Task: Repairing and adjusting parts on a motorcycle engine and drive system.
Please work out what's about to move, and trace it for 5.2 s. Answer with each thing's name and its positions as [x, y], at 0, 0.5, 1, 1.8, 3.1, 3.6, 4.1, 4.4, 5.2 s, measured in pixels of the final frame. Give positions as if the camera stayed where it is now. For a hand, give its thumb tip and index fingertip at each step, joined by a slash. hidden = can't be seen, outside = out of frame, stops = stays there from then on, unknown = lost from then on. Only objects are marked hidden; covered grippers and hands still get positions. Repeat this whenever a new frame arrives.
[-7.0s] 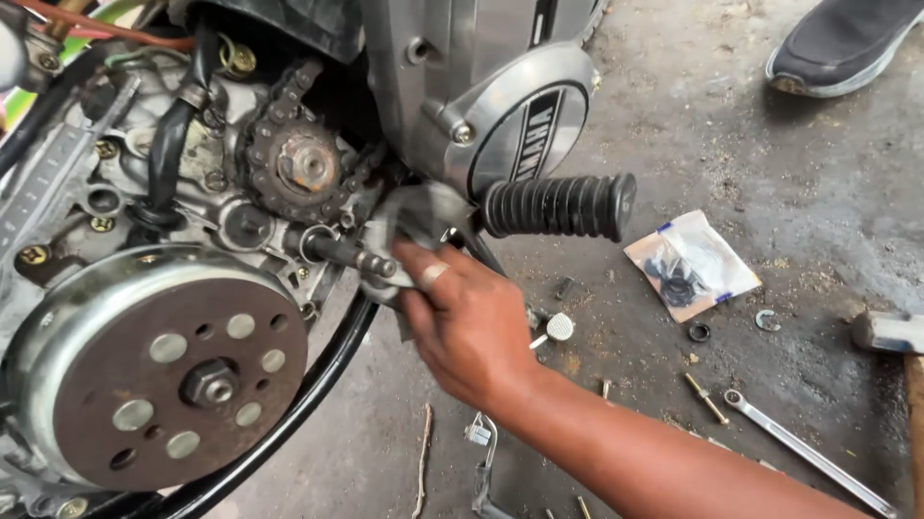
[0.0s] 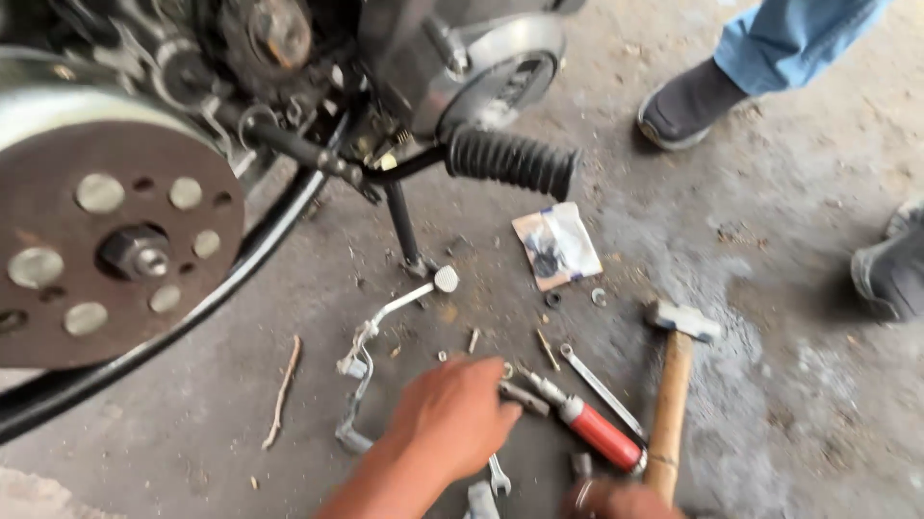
hammer with wooden handle: [673, 389] [673, 389] [673, 389] [727, 399] [708, 400] [708, 400] hidden hidden hidden
tubular metal socket wrench: [525, 398] [525, 398] [525, 398] [525, 398] [525, 398] [525, 398] [497, 373] [446, 306] [413, 204]
left hand: [514, 409]/[492, 385] [527, 504]/[525, 500] [576, 503]/[562, 477] [547, 488]/[543, 486] unknown

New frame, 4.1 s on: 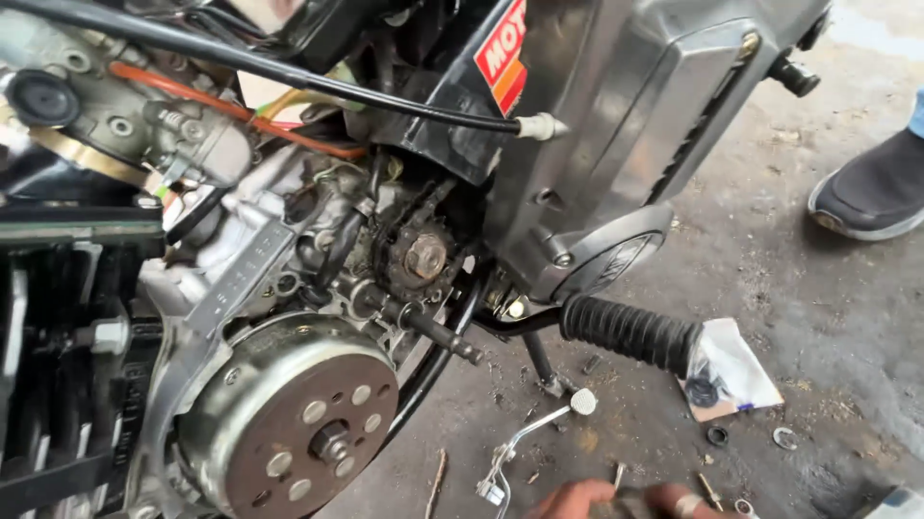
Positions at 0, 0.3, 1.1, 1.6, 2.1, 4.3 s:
tubular metal socket wrench: [635, 506] [562, 461] [518, 385] [495, 364] [562, 386] [426, 370]
left hand: [589, 499]/[592, 476] [557, 460]/[544, 422] [477, 395]/[490, 393] [424, 381]/[474, 377] [432, 372]/[471, 374] [406, 361]/[439, 365]
right hand: outside/[625, 494] [587, 465]/[582, 417] [506, 406]/[522, 358] [499, 405]/[539, 395] [570, 414]/[602, 376] unknown

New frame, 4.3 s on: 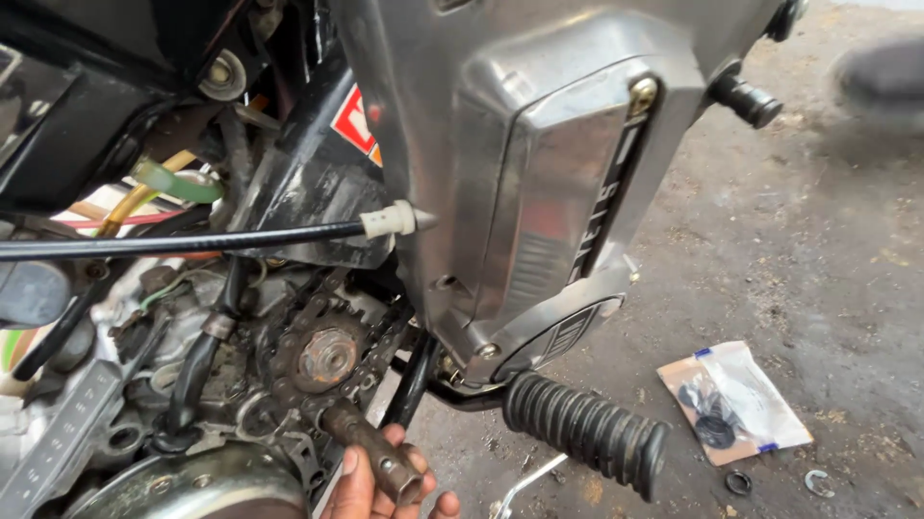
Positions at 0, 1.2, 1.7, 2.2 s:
hammer with wooden handle: hidden hidden [524, 502] [500, 509]

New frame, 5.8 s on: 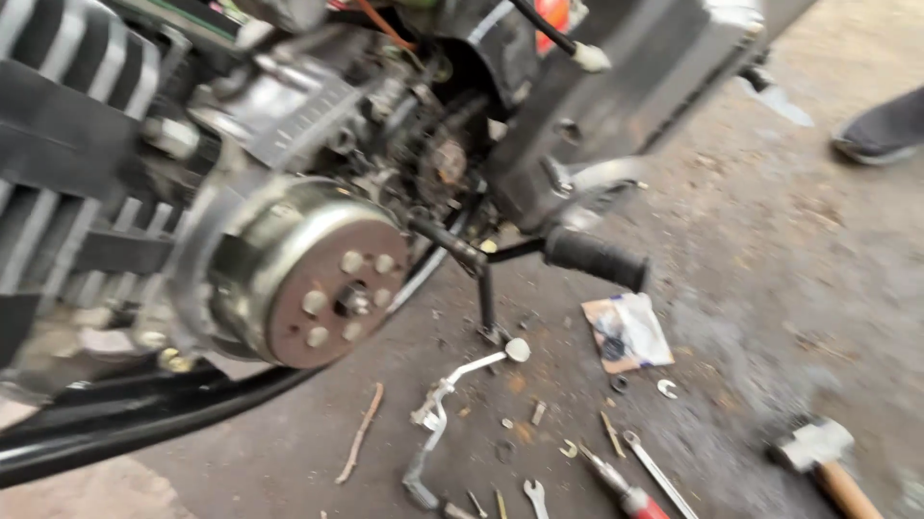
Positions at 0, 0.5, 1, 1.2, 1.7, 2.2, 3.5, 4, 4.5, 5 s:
grey cloth rag: hidden [640, 461] [428, 245] [447, 245] [431, 289] [517, 303] [430, 244] [444, 223] [490, 362] [500, 411]

